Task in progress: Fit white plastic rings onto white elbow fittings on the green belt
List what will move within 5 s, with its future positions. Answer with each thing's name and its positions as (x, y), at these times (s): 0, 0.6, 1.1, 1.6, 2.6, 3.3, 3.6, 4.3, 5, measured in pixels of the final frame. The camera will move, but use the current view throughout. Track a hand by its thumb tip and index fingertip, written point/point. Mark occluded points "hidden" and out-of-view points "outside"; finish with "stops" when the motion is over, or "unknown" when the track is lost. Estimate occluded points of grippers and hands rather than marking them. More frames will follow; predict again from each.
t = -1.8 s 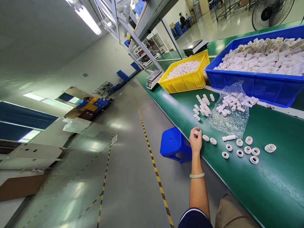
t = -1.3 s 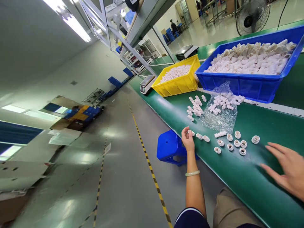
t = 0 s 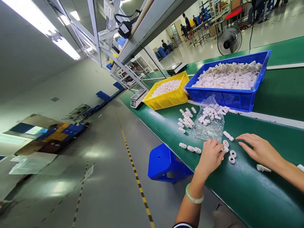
white plastic fitting with ring: (225, 149) (209, 147) (199, 149) stops
white plastic elbow fitting: (232, 160) (238, 159) (258, 180) (252, 168) outside outside outside (302, 154) (303, 161)
small white plastic ring insert: hidden hidden hidden hidden hidden (265, 172) (278, 166) (263, 158) (265, 159)
small white plastic ring insert: hidden hidden hidden hidden hidden (270, 155) (274, 156) (283, 158) (288, 162)
left hand: (226, 151)/(226, 150) (204, 147)/(206, 148) (206, 133)/(204, 138) (211, 123)/(208, 121) (284, 170)/(274, 161) (273, 168)/(276, 163) (298, 166)/(293, 157) (283, 155)/(282, 156) (284, 156)/(278, 160)
right hand: (241, 144)/(236, 142) (240, 167)/(233, 158) (250, 180)/(260, 188) (252, 172)/(245, 168) outside/(303, 174) unknown

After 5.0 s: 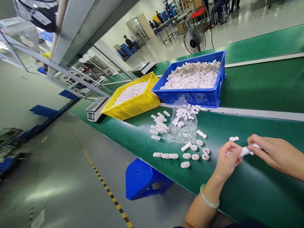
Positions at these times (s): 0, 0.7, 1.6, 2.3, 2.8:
white plastic elbow fitting: (257, 146) (236, 148) (233, 143) (244, 152) (241, 164)
small white plastic ring insert: (229, 154) (228, 153) (231, 156) (234, 159) (220, 161)
small white plastic ring insert: (245, 151) (229, 140) (232, 141) (238, 142) (233, 150)
left hand: (241, 148)/(240, 151) (227, 137)/(233, 141) (230, 142)/(233, 141) (233, 147)/(243, 148) (232, 161)/(237, 156)
right hand: (249, 149)/(255, 151) (239, 152)/(232, 147) (243, 152)/(234, 147) (244, 157)/(235, 138) (245, 141)/(236, 131)

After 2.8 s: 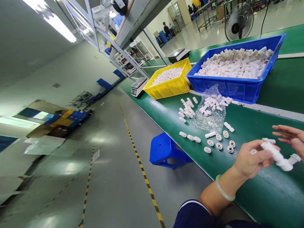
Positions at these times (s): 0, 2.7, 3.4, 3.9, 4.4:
white plastic elbow fitting: hidden outside (291, 180) (252, 168) (221, 157)
small white plastic ring insert: (254, 152) (261, 176) (263, 181) (234, 189) (241, 201)
small white plastic ring insert: hidden (279, 172) (277, 176) (246, 166) hidden
left hand: (273, 154)/(276, 154) (278, 172)/(276, 171) (285, 181)/(274, 178) (245, 185)/(246, 185) (250, 199)/(252, 199)
right hand: (289, 142)/(276, 130) outside (293, 186)/(286, 188) (253, 175)/(246, 170) (220, 160)/(219, 157)

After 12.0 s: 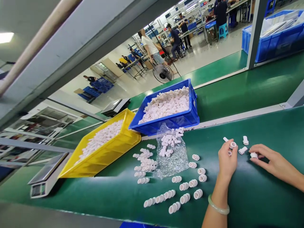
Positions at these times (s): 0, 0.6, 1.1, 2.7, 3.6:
small white plastic ring insert: (230, 153) (236, 158) (236, 157) hidden (229, 155)
small white plastic ring insert: (226, 139) (226, 139) (226, 139) (226, 139) (220, 153)
white plastic elbow fitting: (254, 155) (251, 159) (252, 159) (201, 164) (199, 165)
left hand: (235, 146)/(235, 141) (238, 144)/(239, 142) (249, 150)/(245, 146) (234, 146)/(238, 148) (225, 141)/(232, 145)
right hand: (251, 159)/(247, 154) (256, 166)/(249, 159) (254, 165)/(250, 151) (205, 166)/(201, 164) (233, 148)/(229, 147)

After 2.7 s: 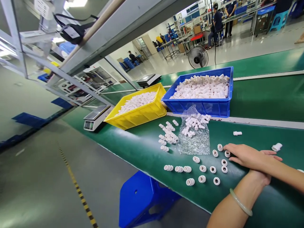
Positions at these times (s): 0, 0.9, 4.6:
small white plastic ring insert: (237, 133) (269, 149) hidden
left hand: (272, 150)/(275, 154) (264, 140)/(268, 148) unknown
right hand: (230, 156)/(224, 154) (272, 151)/(264, 148) (252, 105)/(247, 104)

